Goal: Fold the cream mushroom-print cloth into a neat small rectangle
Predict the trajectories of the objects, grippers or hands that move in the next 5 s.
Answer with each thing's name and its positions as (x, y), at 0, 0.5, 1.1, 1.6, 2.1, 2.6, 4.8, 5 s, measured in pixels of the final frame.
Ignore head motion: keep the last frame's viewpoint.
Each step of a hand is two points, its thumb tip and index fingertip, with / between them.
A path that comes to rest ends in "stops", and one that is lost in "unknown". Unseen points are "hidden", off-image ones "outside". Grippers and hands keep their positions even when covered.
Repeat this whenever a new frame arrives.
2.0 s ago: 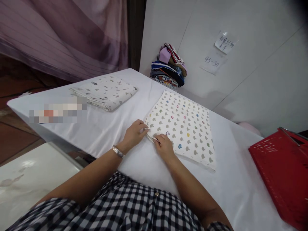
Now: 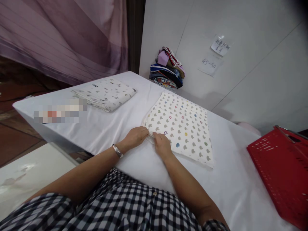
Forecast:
right hand: (157, 139)/(152, 133) (156, 138)/(153, 134) (154, 139)/(153, 135) (156, 138)/(152, 135) (155, 140)/(151, 138) (155, 140)/(151, 138) (171, 147)/(167, 141) (182, 151)/(178, 146)

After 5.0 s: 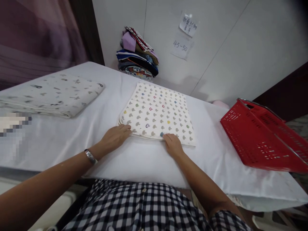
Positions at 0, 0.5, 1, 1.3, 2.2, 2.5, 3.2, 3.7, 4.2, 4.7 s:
right hand: (167, 140)/(162, 136) (169, 143)/(164, 140) (144, 139)/(142, 139) (145, 137)/(142, 138) (143, 140)/(140, 141) (142, 138)/(139, 140) (142, 140)/(138, 137) (142, 142)/(140, 141) (145, 140)/(140, 137) (138, 142)/(133, 136)

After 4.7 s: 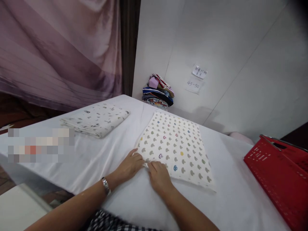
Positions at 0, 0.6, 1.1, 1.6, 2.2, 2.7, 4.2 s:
left hand: (143, 163)/(143, 166) (141, 150)/(141, 148) (145, 136)/(142, 141) (147, 133)/(143, 137) (151, 127)/(148, 128) (151, 122)/(148, 127) (148, 135)/(144, 136)
right hand: (151, 171)/(148, 164) (151, 169)/(146, 165) (151, 170)/(145, 167) (148, 172)/(144, 170) stops

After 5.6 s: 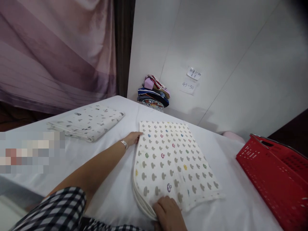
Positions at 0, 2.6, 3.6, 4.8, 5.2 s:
cream mushroom-print cloth: (171, 159) (166, 132) (165, 140) (164, 137) (165, 136)
left hand: (146, 134)/(144, 136) (128, 136)/(127, 134) (164, 168)/(166, 163) (189, 173)/(186, 176) (192, 174)/(191, 174)
right hand: (155, 214)/(155, 212) (205, 166)/(201, 162) (200, 176)/(196, 168) (209, 179)/(207, 178) (202, 174)/(205, 177)

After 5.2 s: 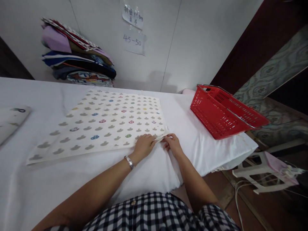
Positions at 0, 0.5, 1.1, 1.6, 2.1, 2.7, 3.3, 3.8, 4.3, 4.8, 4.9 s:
left hand: (156, 141)/(156, 140) (160, 140)/(159, 138) (159, 138)/(157, 141) (159, 139)/(159, 142) (160, 140)/(158, 144) (159, 134)/(157, 138) (159, 137)/(158, 144) (160, 138)/(158, 144) (160, 139)/(158, 144) (157, 127)/(156, 130) (158, 136)/(158, 139)

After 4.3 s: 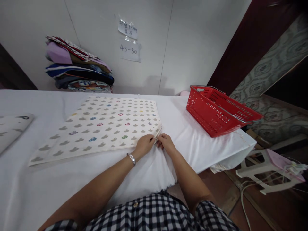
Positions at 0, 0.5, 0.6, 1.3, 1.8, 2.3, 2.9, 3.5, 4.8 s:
left hand: (155, 139)/(153, 144) (151, 127)/(151, 130) (153, 135)/(153, 139) (154, 141)/(156, 143) (138, 146)/(146, 142) (117, 147)/(127, 143) (117, 150)/(124, 148) (123, 149)/(125, 148) (115, 139)/(121, 137)
right hand: (157, 136)/(158, 138) (158, 137)/(160, 138) (158, 137)/(161, 138) (157, 135)/(160, 138) (160, 137)/(162, 133) (164, 136)/(163, 134) (160, 139)/(159, 135) (138, 147)/(135, 147) (143, 134)/(139, 134)

